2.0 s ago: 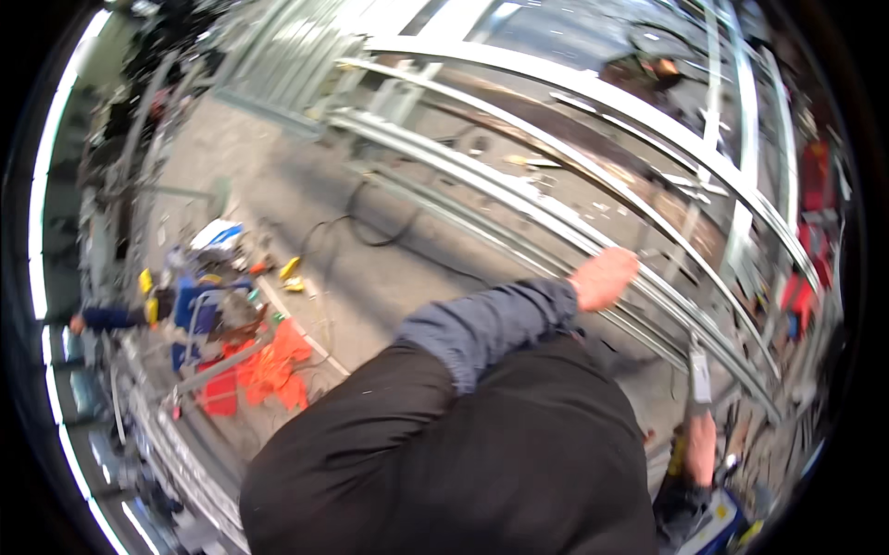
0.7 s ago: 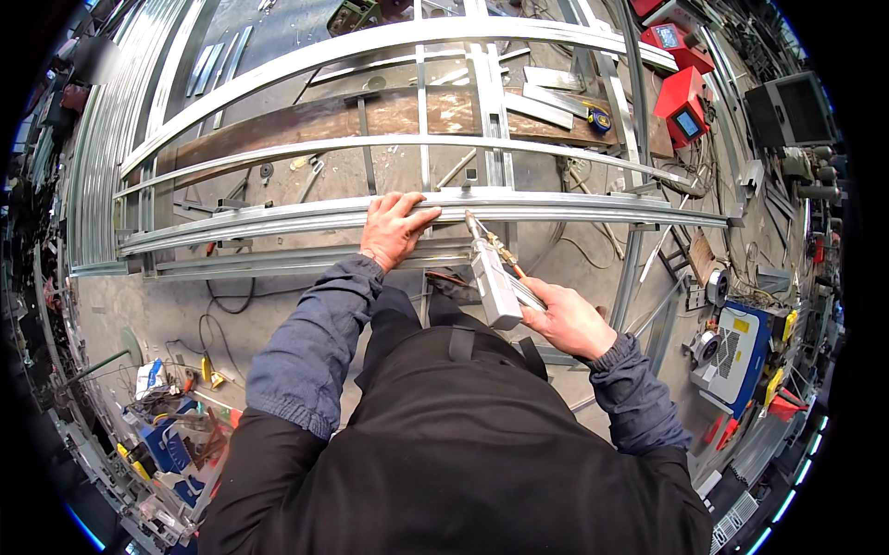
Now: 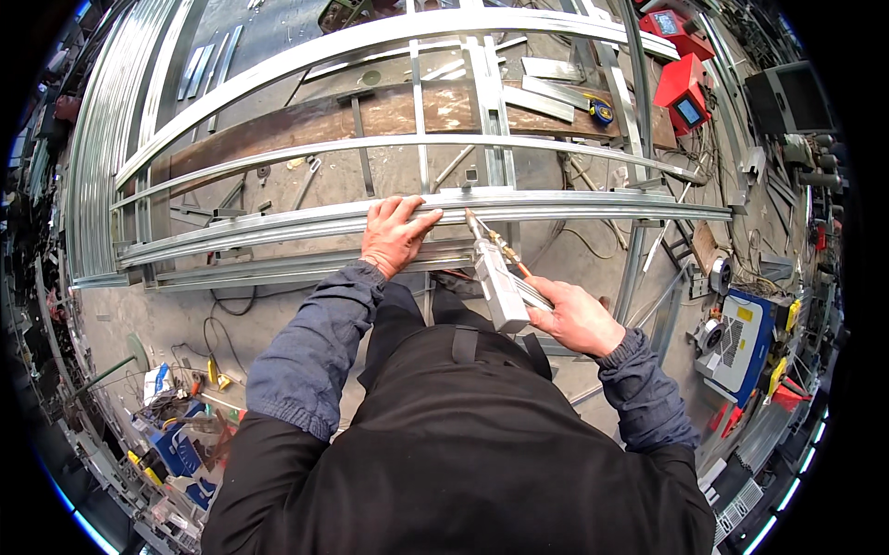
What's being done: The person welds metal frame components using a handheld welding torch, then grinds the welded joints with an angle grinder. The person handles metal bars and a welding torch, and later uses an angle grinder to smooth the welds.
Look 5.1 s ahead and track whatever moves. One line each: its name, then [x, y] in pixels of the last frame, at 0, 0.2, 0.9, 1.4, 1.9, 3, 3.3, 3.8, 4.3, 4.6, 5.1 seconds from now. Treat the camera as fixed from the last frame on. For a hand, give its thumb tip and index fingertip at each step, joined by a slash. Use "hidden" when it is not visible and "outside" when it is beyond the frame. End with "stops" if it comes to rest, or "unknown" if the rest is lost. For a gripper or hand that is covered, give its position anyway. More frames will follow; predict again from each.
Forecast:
handheld welding torch with gray head and yellow-taped grip: [503, 287] [503, 288] [501, 288] [498, 289] [499, 290] [498, 290] [516, 293] [585, 242] [548, 176] [542, 170] [540, 165]
right hand: [527, 314]/[526, 284] [528, 315]/[527, 285] [525, 317]/[527, 285] [524, 317]/[526, 288] [527, 317]/[527, 288] [522, 319]/[525, 288] [540, 327]/[535, 294] [607, 258]/[592, 270] [576, 177]/[576, 201] [565, 167]/[567, 192] [560, 161]/[567, 190]

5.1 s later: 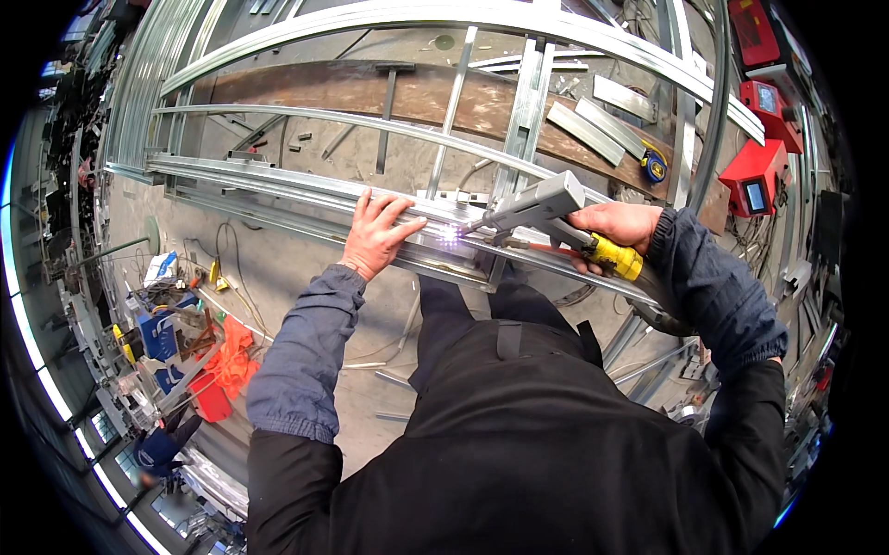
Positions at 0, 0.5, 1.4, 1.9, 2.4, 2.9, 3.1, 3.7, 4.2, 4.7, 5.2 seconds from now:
handheld welding torch with gray head and yellow-taped grip: [545, 210] [549, 211] [713, 410] [737, 435] [713, 388] [688, 374] [685, 370] [687, 374] [723, 384] [736, 388] [733, 402]
left hand: [403, 234]/[422, 220] [400, 233]/[422, 220] [462, 263]/[482, 249] [614, 291]/[637, 271] [611, 286]/[633, 268] [613, 285]/[635, 281] [613, 286]/[636, 281] [617, 288]/[638, 281] [682, 318]/[702, 295] [681, 307]/[691, 292] [678, 307]/[688, 290]
right hand: [567, 213]/[563, 246] [569, 218]/[564, 248] [699, 431]/[691, 400] [723, 455]/[723, 419] [707, 410]/[705, 393] [693, 396]/[690, 377] [691, 391]/[689, 371] [690, 399]/[688, 380] [715, 405]/[706, 393] [733, 399]/[721, 383] [729, 410]/[727, 388]

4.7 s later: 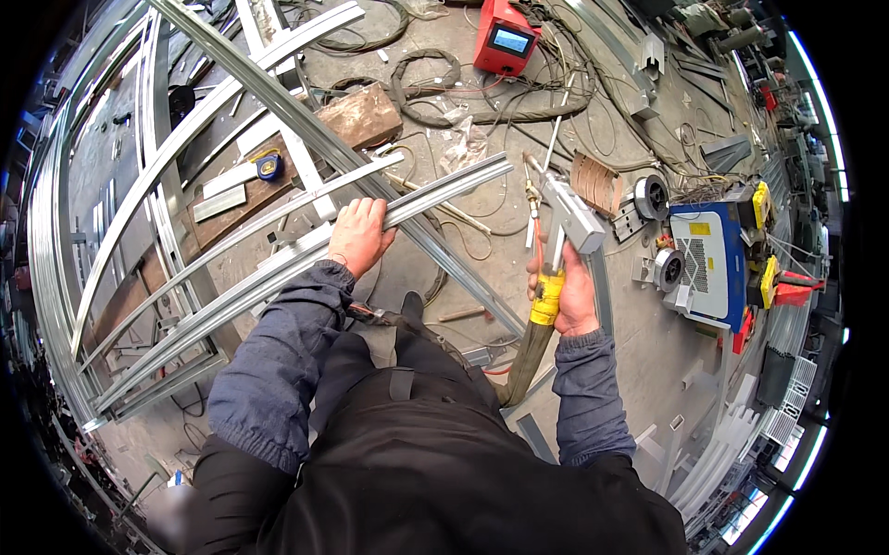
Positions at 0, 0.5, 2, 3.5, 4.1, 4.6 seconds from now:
handheld welding torch with gray head and yellow-taped grip: [567, 222] [575, 242] [506, 231] [506, 236] [495, 219] [405, 124]
left hand: [392, 230]/[382, 210] [394, 233]/[384, 210] [394, 234]/[384, 212] [393, 232]/[385, 208] [389, 301]/[403, 246] [312, 194]/[337, 193]
right hand: [571, 240]/[542, 239] [578, 256]/[541, 238] [507, 248]/[473, 234] [505, 254]/[474, 233] [498, 219]/[483, 207] [384, 143]/[389, 146]

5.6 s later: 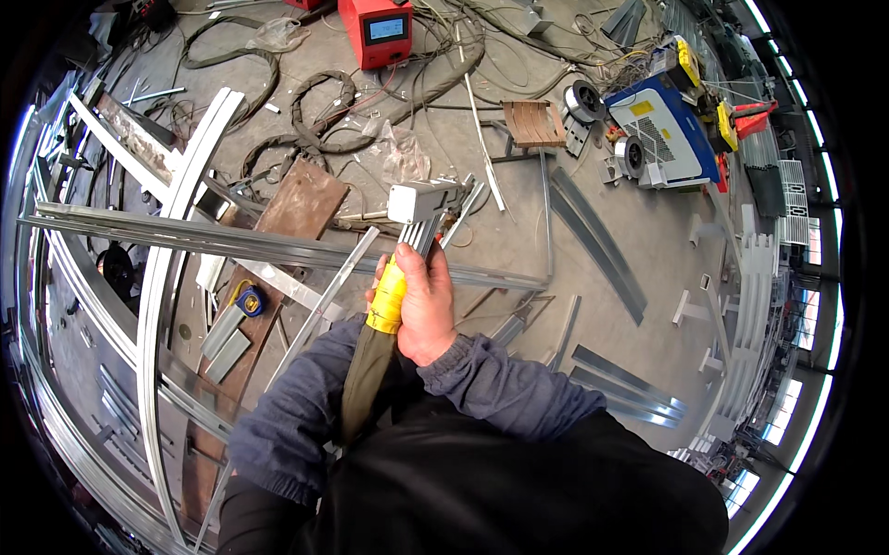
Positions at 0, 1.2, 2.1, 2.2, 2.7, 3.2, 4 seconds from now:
handheld welding torch with gray head and yellow-taped grip: [420, 212] [416, 214] [409, 216] [397, 216] [334, 220] [214, 370] [249, 443]
long grooved silver metal rail: [458, 219] [458, 219] [458, 219] [458, 219] [458, 219] [458, 219] [303, 452]
left hand: [411, 276]/[405, 257] [407, 270]/[401, 252] [398, 267]/[392, 250] [396, 267]/[390, 249] [339, 293]/[338, 274] [341, 452]/[326, 447] [351, 501]/[332, 495]
right hand: [403, 245]/[405, 243] [403, 239]/[398, 241] [388, 254]/[399, 232] [375, 265]/[396, 230] [334, 279]/[348, 225] [383, 359]/[366, 316] [410, 234]/[405, 236]

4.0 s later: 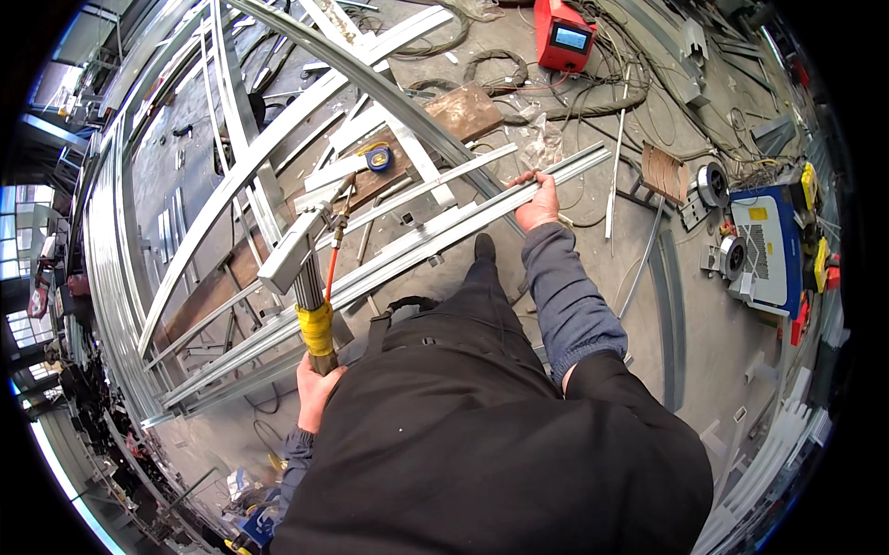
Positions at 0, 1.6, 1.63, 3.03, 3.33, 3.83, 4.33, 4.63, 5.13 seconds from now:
handheld welding torch with gray head and yellow-taped grip: [299, 254] [297, 243] [297, 246] [298, 279] [308, 274] [254, 235] [285, 206] [300, 207] [274, 241]
long grooved silver metal rail: [333, 302] [361, 281] [361, 283] [322, 311] [311, 318] [298, 317] [302, 290] [302, 283] [282, 206]
left hand: [343, 367]/[330, 353] [328, 339]/[315, 320] [329, 341]/[316, 321] [344, 370]/[336, 353] [344, 366]/[335, 350] [279, 301]/[269, 290] [301, 239]/[298, 237] [322, 235]/[317, 233] [356, 338]/[343, 325]
right hand: [537, 171]/[533, 172] [521, 176]/[518, 175] [522, 179]/[520, 174] [549, 176]/[538, 169] [555, 176]/[541, 169] [553, 165]/[539, 159] [544, 146]/[535, 146] [476, 188]/[475, 189] [455, 248]/[462, 242]

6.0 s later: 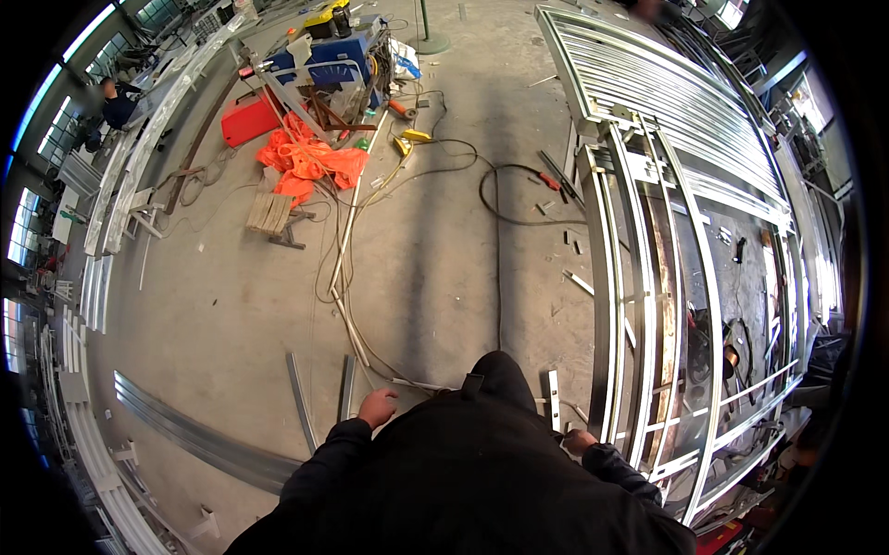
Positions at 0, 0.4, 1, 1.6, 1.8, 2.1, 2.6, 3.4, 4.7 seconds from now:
orange angle grinder: [401, 110] [401, 110] [401, 110] [401, 110] [401, 110] [401, 110] [426, 77] [506, 19] [596, 7]
left hand: [402, 410]/[405, 399] [392, 339]/[387, 333] [386, 237]/[384, 243] [430, 96]/[434, 96] [444, 98]/[444, 102] [437, 104]/[439, 104] [437, 111]/[439, 112] [493, 59]/[512, 53] [587, 9]/[603, 42]
right hand: [570, 453]/[573, 449] [554, 331]/[554, 331] [484, 165]/[492, 172] [438, 131]/[442, 135] [424, 128]/[434, 132] [420, 133]/[427, 139] [437, 92]/[442, 92] [527, 31]/[545, 38] [602, 9]/[618, 11]

